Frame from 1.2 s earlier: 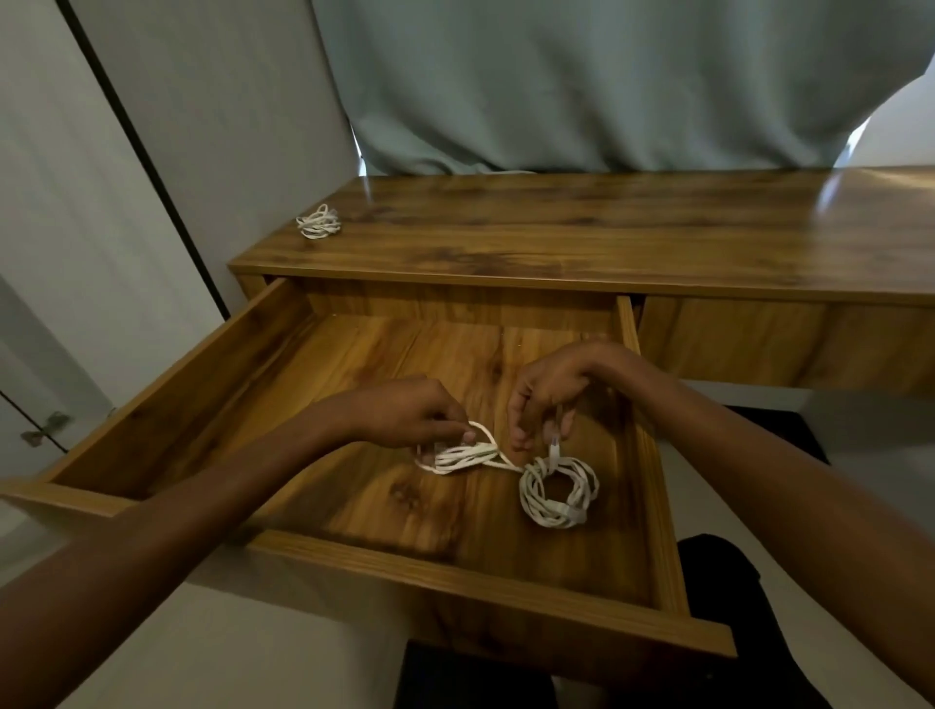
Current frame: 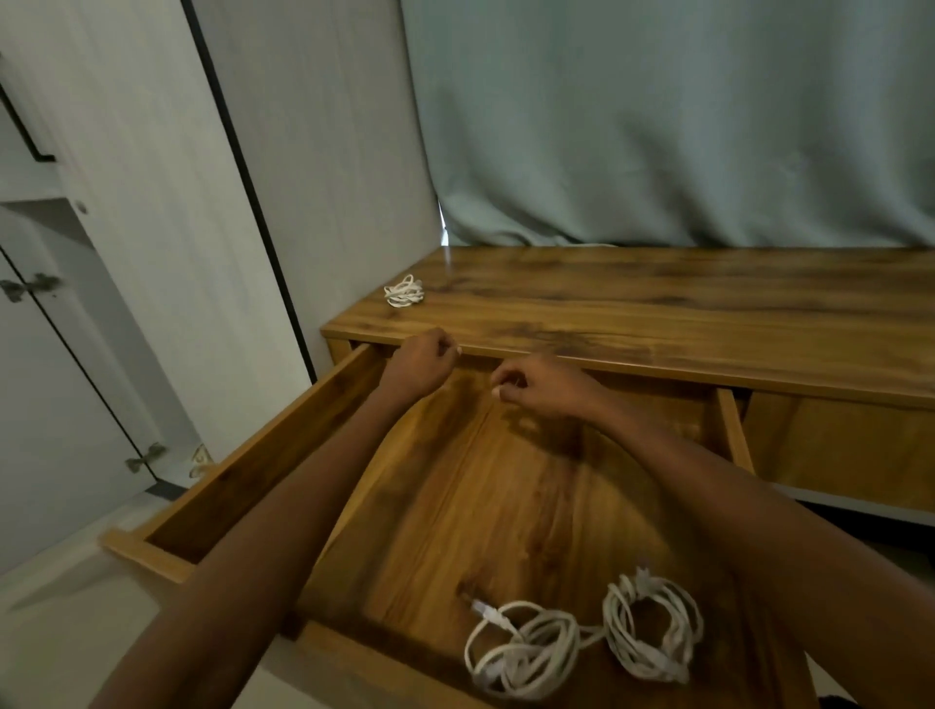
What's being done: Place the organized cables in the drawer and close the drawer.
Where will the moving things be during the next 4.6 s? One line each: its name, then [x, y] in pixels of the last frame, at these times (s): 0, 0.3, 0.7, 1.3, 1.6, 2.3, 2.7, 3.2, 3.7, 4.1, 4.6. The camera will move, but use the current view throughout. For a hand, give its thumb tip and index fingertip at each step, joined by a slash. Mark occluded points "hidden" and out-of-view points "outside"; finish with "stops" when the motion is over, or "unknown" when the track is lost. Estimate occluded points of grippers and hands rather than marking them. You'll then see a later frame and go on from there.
wooden desk drawer: [467, 548] [467, 548] [467, 548] [467, 548] [467, 548] [467, 548] [467, 548] [467, 548] [442, 521] [462, 466] [487, 412]
small coiled white cable: [405, 291] [405, 291] [407, 286] [467, 321] [527, 465] [562, 548] [580, 593] [598, 647] stops
left hand: [457, 346]/[453, 349] [430, 320]/[413, 308] [415, 304]/[394, 284] [462, 343]/[463, 338] [505, 487]/[514, 472] [555, 529]/[567, 518] [571, 550]/[586, 533] [558, 547]/[545, 488] outside/[537, 644] [599, 590]/[555, 506] [604, 485]/[575, 426]
right hand: [494, 391]/[490, 387] [490, 329]/[494, 323] [480, 327]/[480, 316] [503, 326]/[494, 334] [571, 386]/[566, 400] [648, 597]/[618, 592] [650, 607]/[624, 603] [632, 577]/[647, 504] outside/[717, 668] [659, 594]/[710, 536] [652, 493]/[692, 443]

